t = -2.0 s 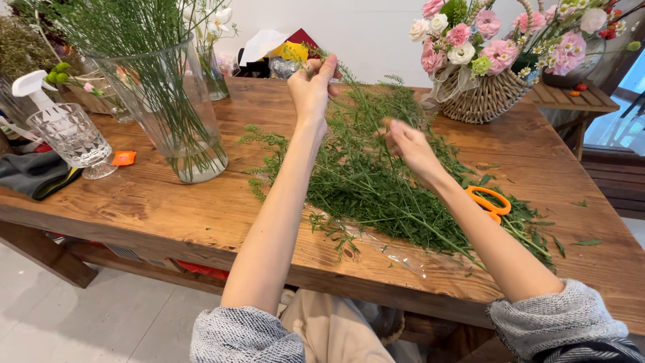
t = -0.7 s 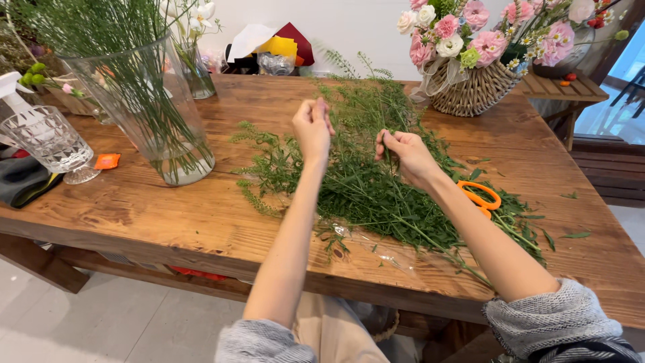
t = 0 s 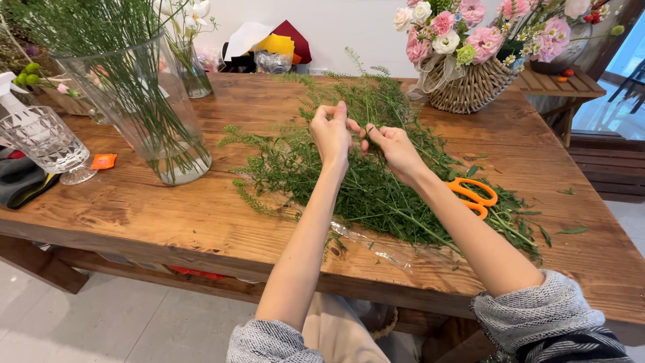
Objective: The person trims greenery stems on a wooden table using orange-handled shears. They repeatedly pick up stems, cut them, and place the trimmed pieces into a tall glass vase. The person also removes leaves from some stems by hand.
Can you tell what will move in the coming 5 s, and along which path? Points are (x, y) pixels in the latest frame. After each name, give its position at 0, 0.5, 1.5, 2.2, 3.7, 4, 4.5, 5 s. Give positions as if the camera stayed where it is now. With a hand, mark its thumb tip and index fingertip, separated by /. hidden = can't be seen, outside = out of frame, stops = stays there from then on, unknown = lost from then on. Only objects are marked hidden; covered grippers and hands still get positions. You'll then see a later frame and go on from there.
long branching green stem: (383, 182) (391, 190) (395, 180) (367, 173) (353, 154) (350, 157) (359, 154) (344, 149)
left hand: (341, 103)/(345, 110) (362, 116)/(357, 120) (347, 160)/(342, 166) (328, 152)/(315, 147) (349, 80)/(342, 101) (337, 61)/(331, 85) (295, 50)/(290, 53) (322, 35)/(327, 42)
right hand: (362, 120)/(364, 141) (390, 126)/(381, 143) (403, 180)/(399, 180) (348, 148)/(347, 132) (344, 105)/(337, 113) (344, 141)/(339, 147) (361, 136)/(354, 136) (340, 86)/(338, 70)

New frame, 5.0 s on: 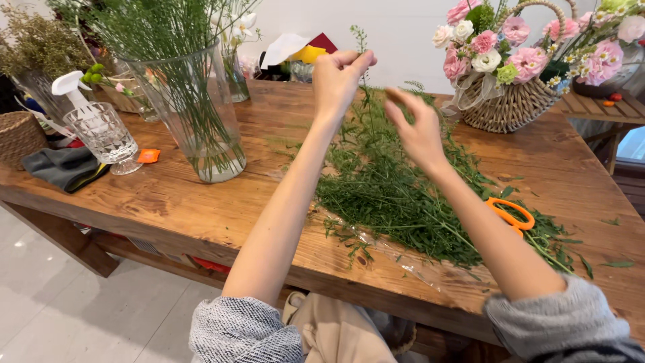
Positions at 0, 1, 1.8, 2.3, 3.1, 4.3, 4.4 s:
long branching green stem: (383, 166) (400, 168) (379, 154) (376, 163) (387, 166) (382, 166) (384, 170)
left hand: (372, 54)/(376, 60) (300, 55)/(316, 75) (330, 74)/(338, 78) (301, 76)/(314, 84) (317, 90)/(324, 93) (303, 85)/(306, 90) (303, 85)/(306, 92)
right hand: (385, 104)/(383, 88) (402, 121)/(400, 124) (331, 89)/(328, 107) (347, 121)/(344, 135) (396, 95)/(397, 89) (392, 135)/(393, 119) (400, 150)/(393, 147)

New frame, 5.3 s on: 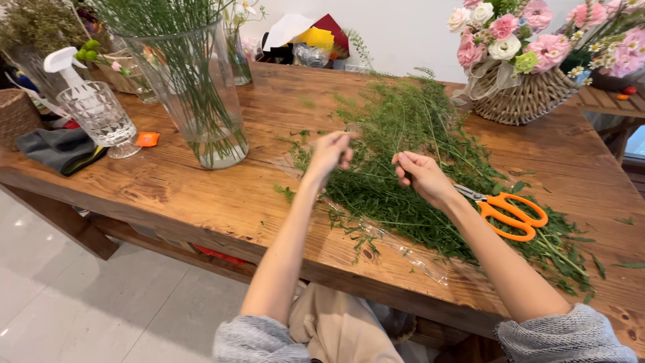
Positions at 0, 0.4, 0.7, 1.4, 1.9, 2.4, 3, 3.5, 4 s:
long branching green stem: (393, 171) (394, 170) (393, 170) (393, 164) (407, 173) (468, 120) (422, 168) (431, 179) (432, 178)
left hand: (348, 137)/(357, 138) (342, 111)/(352, 125) (383, 151)/(372, 150) (388, 139)/(381, 138) (379, 127)/(382, 134) (400, 142)/(409, 139) (425, 112)/(408, 101) (428, 133)/(434, 125) (434, 135)/(442, 128)
right hand: (399, 153)/(392, 160) (401, 156)/(394, 165) (394, 152)/(387, 156) (388, 142)/(380, 144) (408, 177)/(412, 180) (467, 98)/(461, 95) (445, 155)/(446, 155) (460, 100)/(453, 92) (485, 66)/(464, 74)

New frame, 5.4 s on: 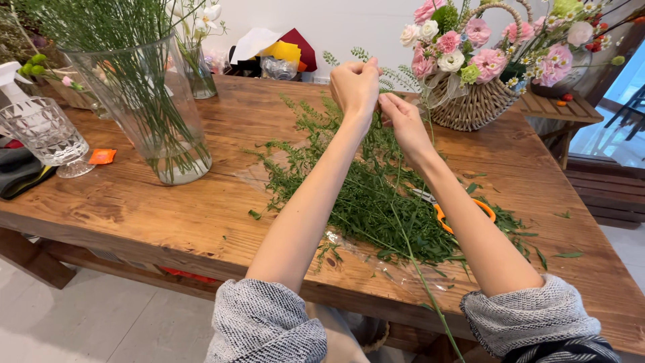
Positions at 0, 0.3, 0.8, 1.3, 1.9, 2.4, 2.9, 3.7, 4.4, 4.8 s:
left hand: (375, 60)/(384, 73) (380, 72)/(384, 84) (380, 56)/(382, 63) (381, 29)/(380, 34) (368, 84)/(371, 88) (369, 83)/(375, 92) (374, 75)/(379, 82) (350, 105)/(358, 111) (382, 145)/(373, 154) (400, 148)/(372, 142)
right hand: (381, 96)/(377, 112) (386, 98)/(380, 114) (375, 99)/(375, 92) (382, 131)/(378, 132) (395, 118)/(416, 104) (369, 110)/(369, 115) (409, 136)/(399, 130) (357, 130)/(351, 138) (378, 157)/(371, 150) (381, 162)/(378, 159)

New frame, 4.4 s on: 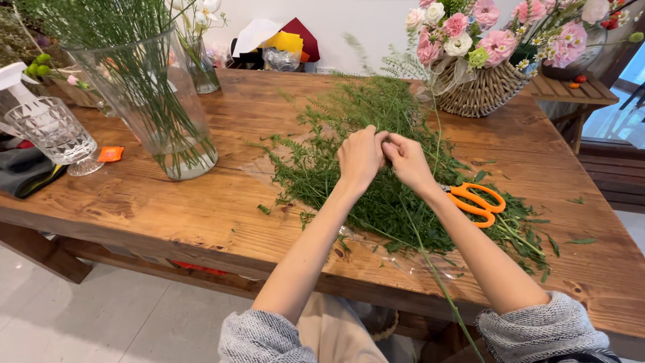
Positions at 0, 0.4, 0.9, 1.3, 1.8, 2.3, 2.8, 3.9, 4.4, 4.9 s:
long branching green stem: (393, 182) (396, 182) (399, 182) (396, 180) (390, 180) (390, 182) (391, 179) (411, 185) (404, 175) (400, 166)
left hand: (387, 133)/(378, 142) (405, 135)/(376, 130) (381, 144)/(374, 151) (393, 116)/(388, 118) (383, 117)/(382, 119) (383, 122)/(381, 121) (371, 116)/(370, 119) (351, 162)/(353, 163) (350, 152)/(333, 149) (357, 161)/(350, 172)
right hand: (383, 145)/(375, 138) (386, 151)/(383, 148) (393, 140)/(408, 122) (384, 132)/(380, 143) (399, 132)/(387, 134) (380, 147)/(377, 149) (384, 180)/(389, 183) (412, 175)/(427, 178) (391, 138)/(395, 106) (359, 69)/(348, 69)

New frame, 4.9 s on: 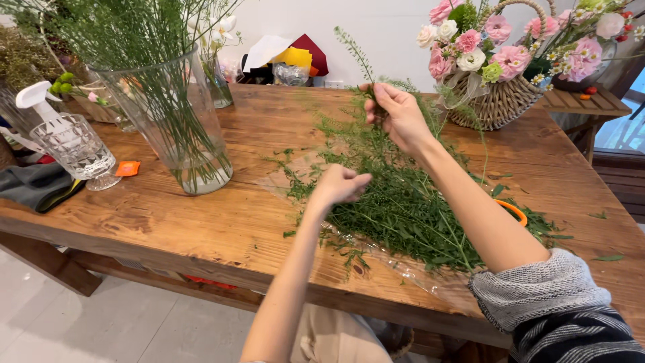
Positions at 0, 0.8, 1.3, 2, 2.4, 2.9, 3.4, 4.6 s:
long branching green stem: (418, 182) (415, 190) (416, 200) (404, 195) (404, 195) (408, 199) (402, 215) (410, 210)
left hand: (372, 177)/(365, 187) (362, 64)/(367, 81) (334, 117)/(343, 131) (335, 79)/(352, 87) (330, 85)/(326, 96) (320, 104)/(316, 101) (368, 140)/(373, 144) (343, 139)/(352, 147)
right hand: (376, 85)/(364, 86) (373, 139)/(367, 146) (418, 128)/(401, 132) (340, 108)/(336, 119) (348, 119)/(351, 130) (394, 131)/(378, 136) (430, 126)/(387, 142) (401, 195)/(412, 208)

